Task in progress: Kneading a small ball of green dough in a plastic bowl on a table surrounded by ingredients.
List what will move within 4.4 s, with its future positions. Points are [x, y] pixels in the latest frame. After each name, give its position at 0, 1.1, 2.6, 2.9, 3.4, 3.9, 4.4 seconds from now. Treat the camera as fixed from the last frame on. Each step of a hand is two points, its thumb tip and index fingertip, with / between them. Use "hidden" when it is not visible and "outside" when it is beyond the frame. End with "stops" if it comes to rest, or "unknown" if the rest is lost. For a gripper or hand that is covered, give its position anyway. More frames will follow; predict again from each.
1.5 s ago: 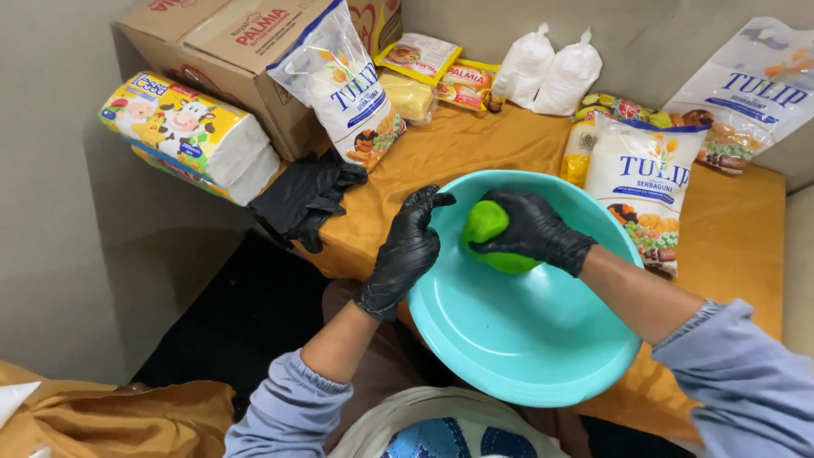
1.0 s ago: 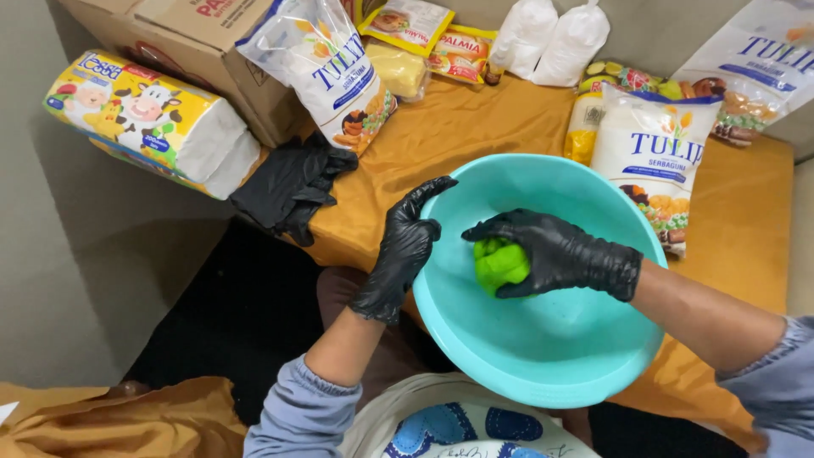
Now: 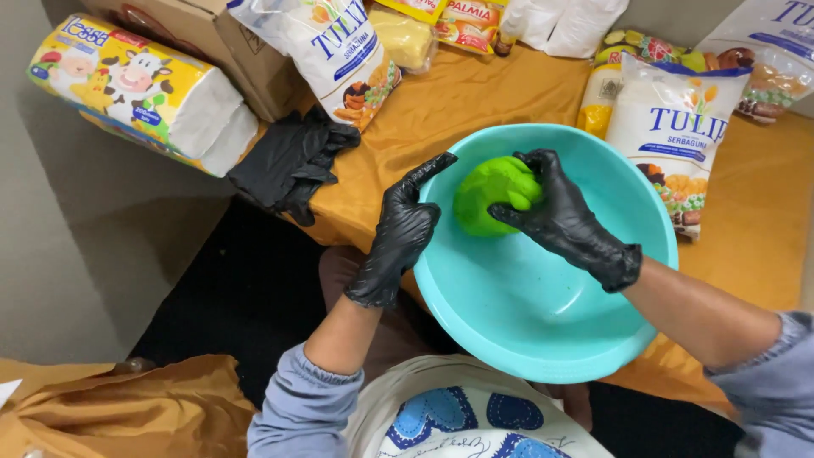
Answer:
green dough ball: [496, 196] [540, 231] [460, 258] [529, 303] [516, 208] [535, 203] [516, 262]
turquoise plastic bowl: [544, 253] [545, 247] [545, 259] [546, 271] [547, 266] stops
left hand: [434, 210]/[454, 148] [436, 215]/[458, 158] [441, 208]/[449, 166] [443, 217]/[456, 175] [444, 228]/[435, 175] [440, 235]/[426, 176] [449, 231]/[434, 173]
right hand: [492, 211]/[522, 162] [537, 277]/[517, 199] [457, 307]/[448, 223] [542, 338]/[511, 276] [512, 250]/[492, 180] [522, 222]/[535, 159] [504, 294]/[492, 243]

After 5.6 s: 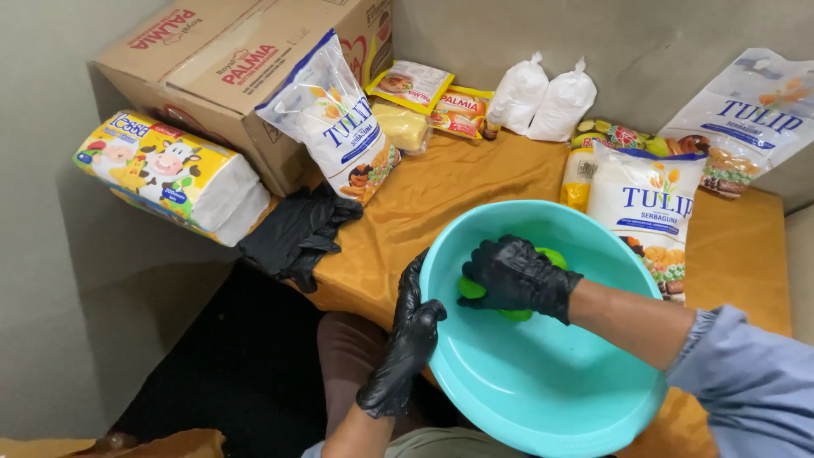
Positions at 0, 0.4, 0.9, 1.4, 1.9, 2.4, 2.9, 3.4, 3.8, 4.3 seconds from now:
green dough ball: [509, 285] [531, 294] [493, 307] [537, 290] [495, 296] [525, 283] [476, 310] [539, 280] [494, 294] [525, 278]
right hand: [464, 306]/[481, 275] [562, 314]/[550, 258] [483, 345]/[470, 295] [569, 311]/[546, 225] [477, 324]/[472, 277] [546, 306]/[540, 238] [467, 328]/[459, 285] [566, 298]/[542, 210] [480, 317]/[468, 271] [542, 306]/[533, 235]

